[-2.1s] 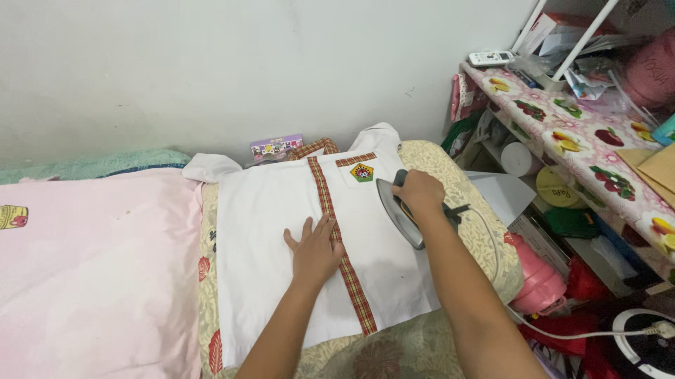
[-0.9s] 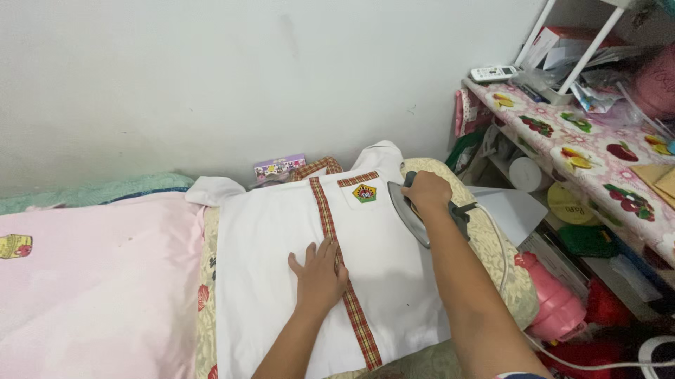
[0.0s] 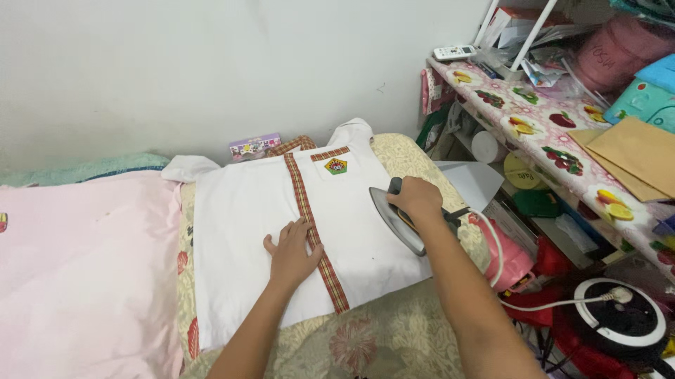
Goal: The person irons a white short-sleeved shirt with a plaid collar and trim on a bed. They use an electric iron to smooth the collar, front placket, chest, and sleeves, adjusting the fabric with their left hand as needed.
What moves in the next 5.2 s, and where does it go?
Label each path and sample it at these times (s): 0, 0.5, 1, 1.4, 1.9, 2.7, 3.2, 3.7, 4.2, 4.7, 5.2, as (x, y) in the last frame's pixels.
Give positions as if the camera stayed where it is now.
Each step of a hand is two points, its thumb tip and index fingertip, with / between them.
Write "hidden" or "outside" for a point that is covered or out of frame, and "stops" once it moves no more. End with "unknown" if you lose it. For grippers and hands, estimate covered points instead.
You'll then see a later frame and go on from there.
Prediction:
electric iron: (404, 219) (412, 242) (413, 260) (402, 274) (398, 260) (328, 245) (305, 218) (295, 196) (290, 193) (264, 205) (249, 190)
white shirt with plaid trim: (303, 234) (303, 234) (304, 233) (304, 234) (303, 238) (310, 231) (314, 234) stops
left hand: (319, 248)/(309, 227) (341, 300)/(335, 263) (333, 305)/(342, 301) (331, 309)/(340, 307) (334, 309)/(334, 303) (214, 237)/(204, 246) (213, 234)/(198, 234) (214, 206)/(213, 199) (208, 202)/(208, 188) (205, 207)/(192, 200) (206, 211)/(193, 210)
right hand: (387, 200)/(406, 194) (395, 239)/(410, 225) (402, 266)/(413, 246) (398, 287)/(412, 269) (386, 264)/(399, 244) (310, 244)/(320, 226) (285, 217)/(301, 198) (275, 191)/(289, 173) (269, 187)/(284, 173) (245, 203)/(260, 187) (231, 188)/(243, 169)

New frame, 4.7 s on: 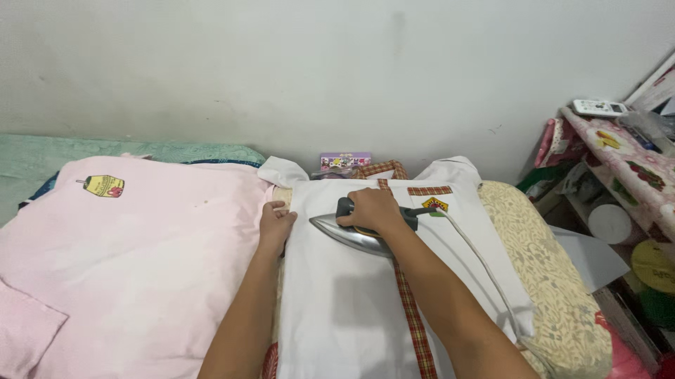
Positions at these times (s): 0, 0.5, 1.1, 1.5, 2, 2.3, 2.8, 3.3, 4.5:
electric iron: (359, 231) (345, 210) (345, 225) (345, 243) (344, 253) (339, 237) (340, 219) (340, 215) (338, 239)
left hand: (295, 215)/(283, 204) (295, 219)/(283, 214) (293, 241)/(279, 235) (290, 255)/(278, 249) (287, 262)/(292, 268) (291, 251)/(293, 260) (293, 250)/(294, 258) (292, 252)/(295, 258) (289, 263)/(294, 264)
right hand: (341, 224)/(357, 210) (329, 204)/(342, 187) (328, 223)/(341, 207) (327, 243)/(339, 226) (324, 253)/(340, 234) (320, 235)/(337, 217) (322, 211)/(338, 196) (322, 206)/(339, 193) (319, 237)/(333, 220)

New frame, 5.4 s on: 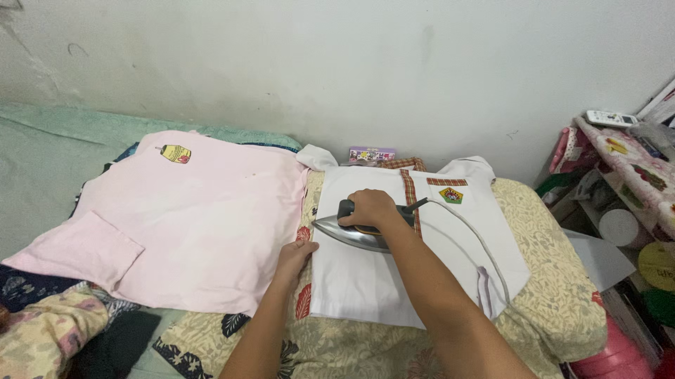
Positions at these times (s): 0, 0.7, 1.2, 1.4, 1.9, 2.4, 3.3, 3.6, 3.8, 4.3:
electric iron: (360, 230) (360, 232) (359, 221) (359, 215) (360, 201) (360, 212) (374, 233) (381, 228) (384, 224) (379, 209)
left hand: (315, 247)/(317, 251) (314, 253)/(308, 258) (315, 257)/(310, 263) (316, 257)/(309, 263) (315, 258)/(308, 264) (315, 258)/(308, 265) (311, 204)/(316, 210) (348, 212)/(339, 200) (347, 218)/(336, 200) (347, 219)/(337, 199)
right hand: (344, 226)/(356, 213) (341, 230)/(358, 215) (340, 217)/(358, 204) (340, 210)/(358, 198) (342, 194)/(359, 182) (344, 210)/(357, 198) (358, 218)/(375, 211) (366, 209)/(384, 205) (369, 203)/(386, 199) (369, 187)/(384, 186)

